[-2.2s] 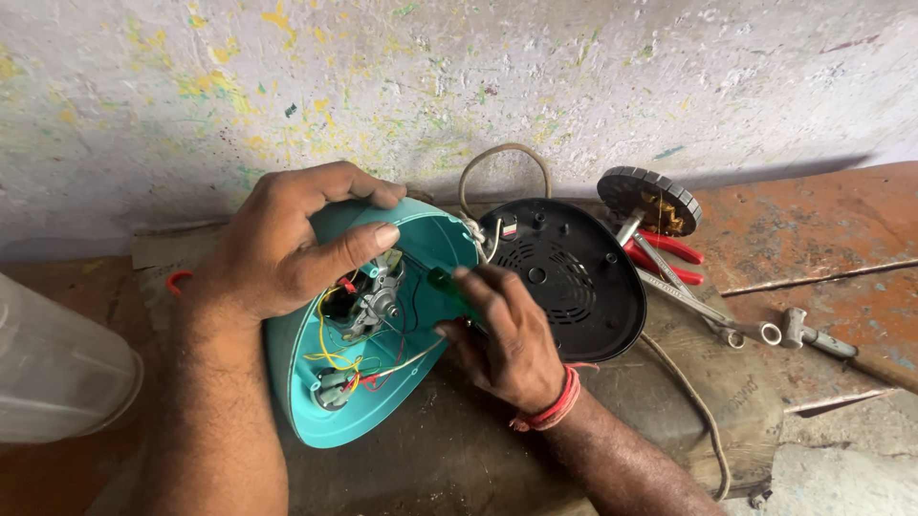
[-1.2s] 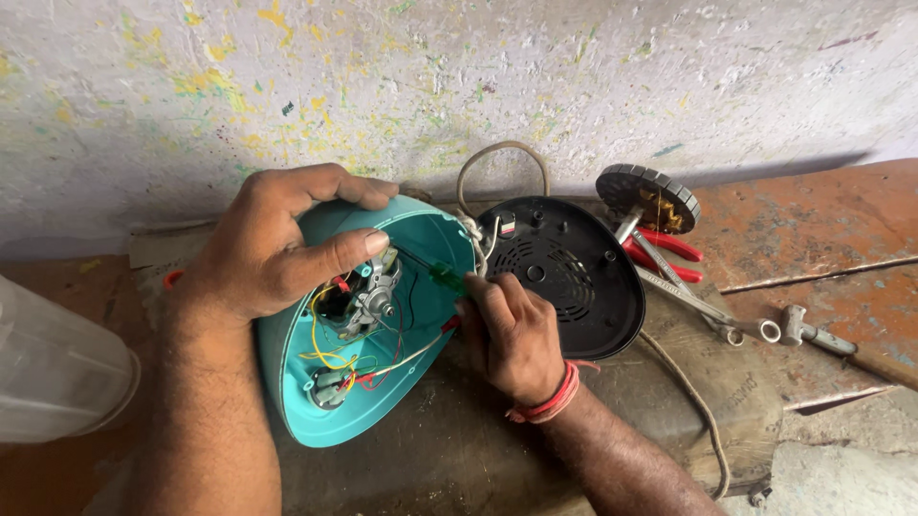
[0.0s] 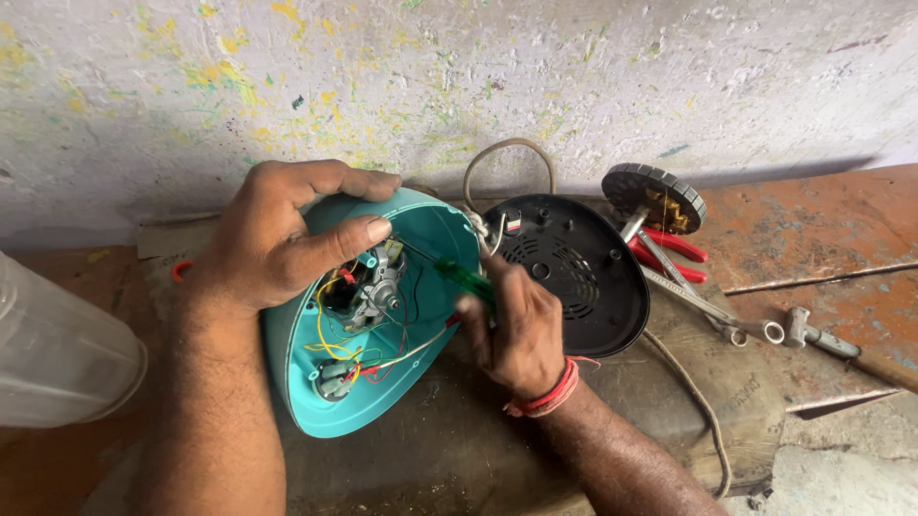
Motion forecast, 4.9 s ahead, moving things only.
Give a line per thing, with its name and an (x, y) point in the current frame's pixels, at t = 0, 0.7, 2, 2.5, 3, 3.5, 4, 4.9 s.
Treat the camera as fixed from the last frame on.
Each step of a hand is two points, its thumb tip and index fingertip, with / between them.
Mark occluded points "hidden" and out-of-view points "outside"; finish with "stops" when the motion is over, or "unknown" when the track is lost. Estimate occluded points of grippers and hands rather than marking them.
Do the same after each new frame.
large teal mixer housing with motor and wires: (367, 306) (367, 307) (359, 293) (357, 281) (362, 281) (381, 280) (388, 294) (388, 299)
green-handled screwdriver: (459, 277) (449, 279) hidden hidden hidden hidden (505, 324) (505, 324)
small teal bowl-shaped cover: hidden hidden (278, 174) (264, 204) (263, 204) (225, 223) (193, 232) (170, 239)
right hand: (459, 294)/(478, 249) (457, 309)/(462, 275) (505, 248)/(513, 208) (433, 191)/(441, 184) (435, 203)/(444, 205) (453, 208)/(451, 199) (453, 211)/(450, 210) (442, 270)/(437, 275)

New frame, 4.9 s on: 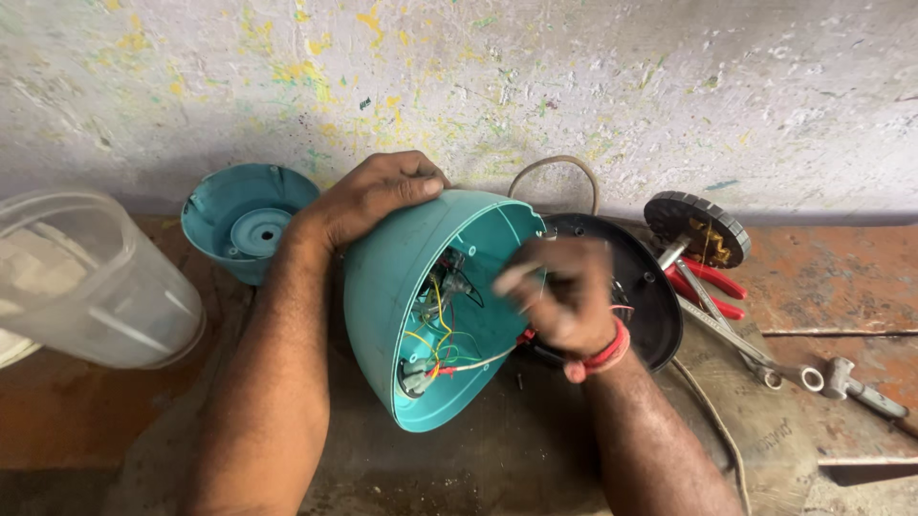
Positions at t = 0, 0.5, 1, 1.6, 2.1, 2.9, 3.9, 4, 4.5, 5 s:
left hand: (436, 188)/(446, 192) (434, 183)/(442, 192) (437, 181)/(442, 190) (438, 183)/(442, 191) (433, 185)/(438, 174) (459, 253)/(500, 184) (452, 250)/(494, 187) stops
right hand: (502, 276)/(496, 280) (446, 352)/(452, 352) (426, 364)/(433, 359) (431, 371)/(432, 361) (434, 366)/(445, 355) (432, 367)/(433, 361) (435, 370)/(448, 361) (435, 365)/(441, 362) (445, 355)/(469, 351) (465, 346)/(441, 309)

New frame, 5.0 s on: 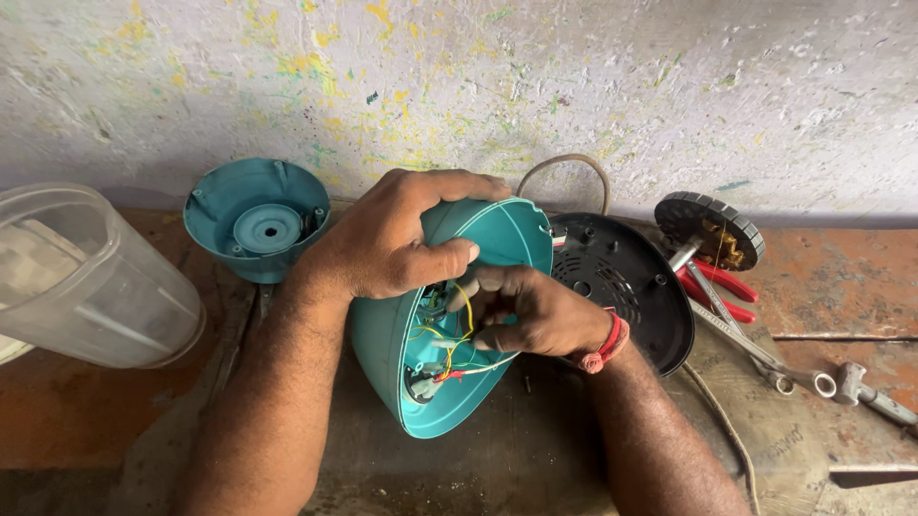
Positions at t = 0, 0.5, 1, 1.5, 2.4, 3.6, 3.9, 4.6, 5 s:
left hand: (463, 259)/(502, 192) (463, 259)/(502, 193) (461, 257)/(501, 193) (466, 257)/(507, 192) (478, 265)/(522, 197) (489, 267)/(522, 212) stops
right hand: (473, 351)/(449, 314) (468, 366)/(469, 340) (471, 383)/(459, 343) (498, 341)/(464, 299) (470, 394)/(477, 370) (464, 391)/(459, 371) (465, 377)/(459, 370) (460, 382)/(442, 368) (447, 376)/(435, 370)

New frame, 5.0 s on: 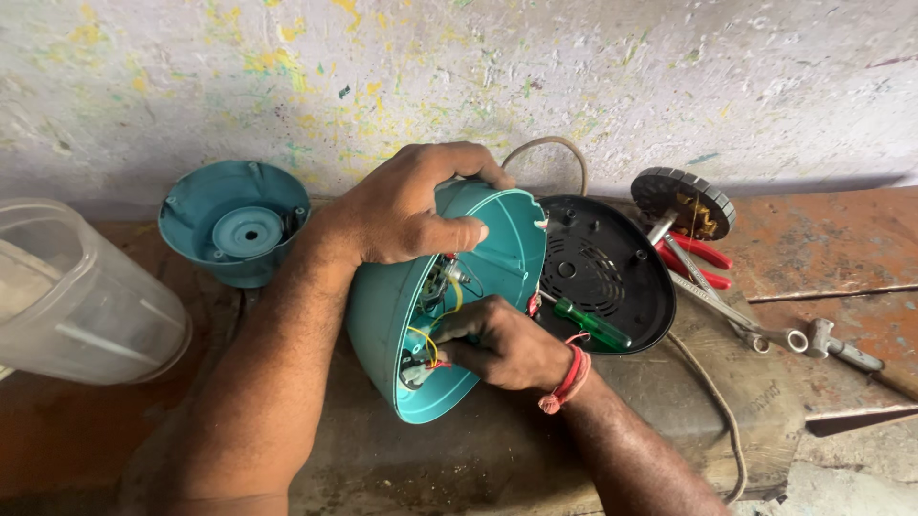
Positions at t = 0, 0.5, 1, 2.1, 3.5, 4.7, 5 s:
right hand: (440, 359)/(427, 355) (437, 359)/(432, 356) (446, 367)/(446, 364) (455, 337)/(466, 338) (655, 273)/(665, 242) (466, 345)/(471, 333) (476, 378)/(482, 362)

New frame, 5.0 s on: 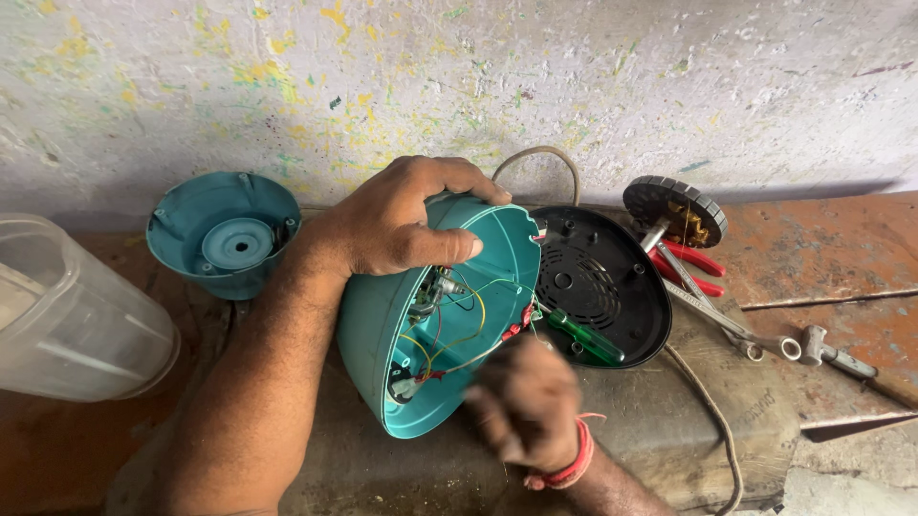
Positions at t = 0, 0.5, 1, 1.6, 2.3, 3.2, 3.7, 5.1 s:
right hand: (470, 387)/(475, 371) (452, 404)/(447, 383) (447, 391)/(442, 370) (485, 367)/(479, 350) (421, 402)/(416, 380) (418, 396)/(426, 395) (410, 390)/(424, 389) (409, 384)/(425, 386)

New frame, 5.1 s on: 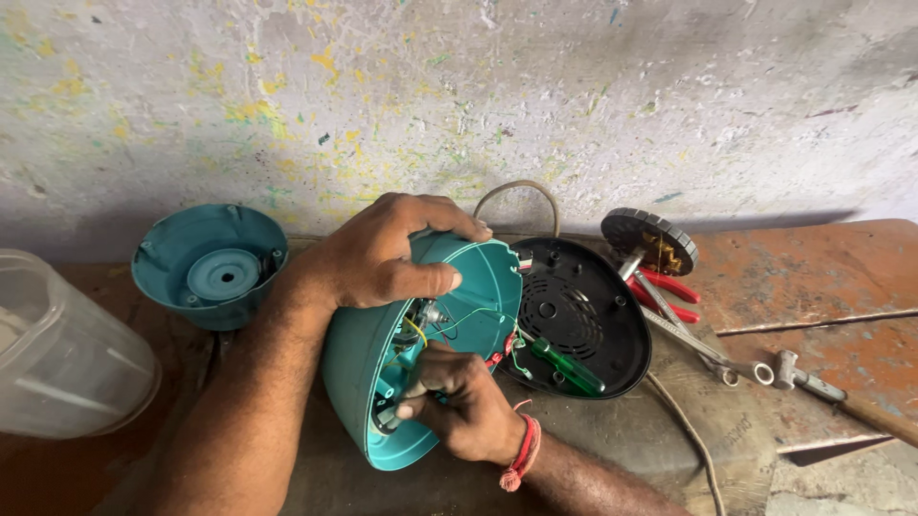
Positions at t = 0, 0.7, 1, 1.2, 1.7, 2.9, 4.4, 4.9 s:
right hand: (397, 411)/(413, 412) (398, 415)/(410, 413) (389, 447)/(386, 418) (385, 440)/(386, 423) (417, 412)/(412, 401) (395, 418)/(403, 410) (501, 361)/(498, 350) (411, 440)/(393, 415)

